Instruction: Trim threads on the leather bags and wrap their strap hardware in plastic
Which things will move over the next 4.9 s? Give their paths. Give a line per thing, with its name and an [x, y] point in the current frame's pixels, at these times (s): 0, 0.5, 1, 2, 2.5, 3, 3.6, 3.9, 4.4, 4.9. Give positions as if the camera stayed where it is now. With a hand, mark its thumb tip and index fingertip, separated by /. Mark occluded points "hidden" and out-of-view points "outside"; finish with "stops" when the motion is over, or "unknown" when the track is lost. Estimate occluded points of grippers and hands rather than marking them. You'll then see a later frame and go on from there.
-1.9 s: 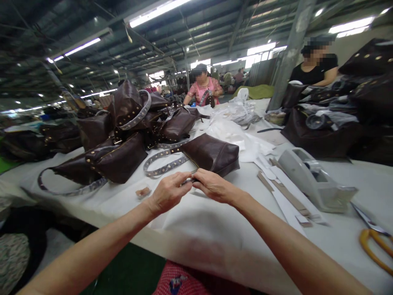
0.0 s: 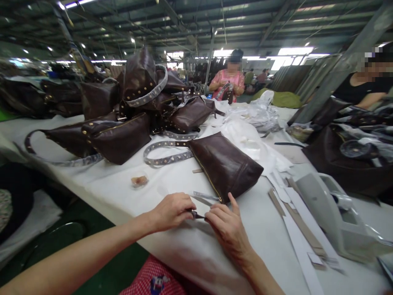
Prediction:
left hand: [193, 215]/[195, 215] [192, 221]/[192, 221] [191, 218]/[192, 224] [196, 211]/[196, 214] [195, 212]/[198, 204] [192, 208]/[194, 209] [211, 202]/[204, 201] [212, 210]/[206, 207] [215, 218]/[210, 215] [189, 239]/[194, 230]
right hand: [209, 216]/[205, 219] [201, 221]/[195, 218] [202, 221]/[196, 223] [201, 214]/[198, 219] [198, 207]/[197, 211] [198, 204]/[197, 203] [214, 192]/[212, 195] [232, 216]/[229, 216] [214, 218]/[215, 223] [226, 209]/[224, 210]

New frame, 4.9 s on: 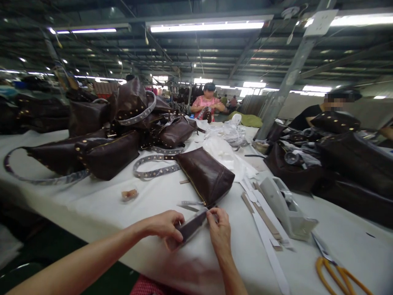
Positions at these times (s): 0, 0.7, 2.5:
left hand: [179, 242]/[183, 234] [187, 241]/[188, 242] [152, 159]/[154, 157]
right hand: [209, 211]/[207, 214] [208, 209]/[209, 213] [216, 188]/[220, 180]

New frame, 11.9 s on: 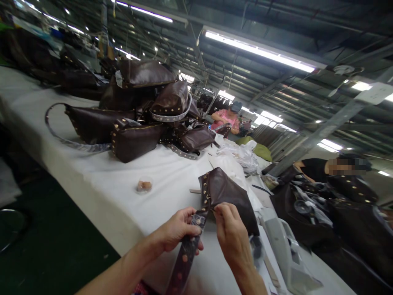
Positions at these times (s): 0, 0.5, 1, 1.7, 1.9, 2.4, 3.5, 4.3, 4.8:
brown leather bag with studded strap: [228, 195] [233, 202] [235, 202] [234, 203] [236, 204] [241, 204] [242, 201] [252, 202] [264, 212]
left hand: [202, 234]/[201, 220] [187, 214]/[186, 214] [191, 221]/[185, 220] [198, 213]/[193, 215] [201, 217]/[199, 217] [208, 218]/[204, 220] [200, 201]/[201, 199] [193, 182]/[192, 178] outside/[230, 279]
right hand: [217, 211]/[213, 209] [201, 210]/[195, 210] [202, 211]/[195, 212] [208, 230]/[204, 229] [182, 248]/[184, 244] [208, 228]/[202, 229] outside outside outside

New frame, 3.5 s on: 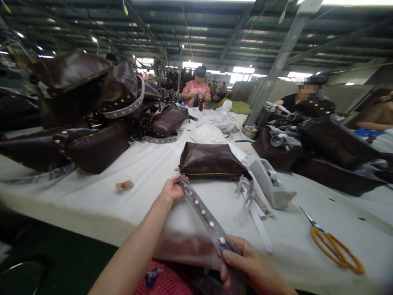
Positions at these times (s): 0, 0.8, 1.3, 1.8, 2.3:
brown leather bag with studded strap: [212, 161] [207, 158] [215, 162] [224, 164] [226, 164]
left hand: [181, 178]/[181, 176] [168, 165]/[167, 161] [215, 233]/[202, 229] [189, 207]/[183, 211] [189, 204]/[183, 207]
right hand: [220, 251]/[220, 256] [262, 267]/[259, 271] [263, 266]/[253, 263] [301, 277]/[289, 268] [328, 285]/[316, 277]

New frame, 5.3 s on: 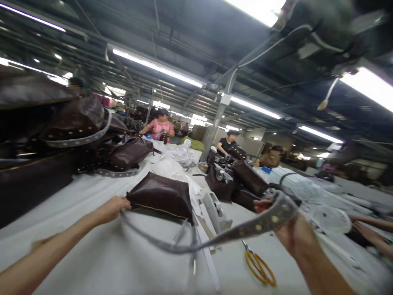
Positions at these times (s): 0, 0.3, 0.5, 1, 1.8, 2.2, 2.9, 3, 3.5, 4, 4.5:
brown leather bag with studded strap: [162, 197] [162, 200] [160, 204] [163, 199] [171, 199] [171, 200] [169, 198] [169, 198] [171, 198] stops
left hand: [127, 209]/[137, 211] [191, 237]/[198, 239] [193, 268]/[197, 252] [173, 253]/[171, 250] [179, 269]/[176, 279] [179, 253]/[180, 247] [181, 263]/[189, 246] [181, 263]/[190, 250] [178, 270]/[182, 257] [174, 290]/outside [184, 284]/[183, 274]

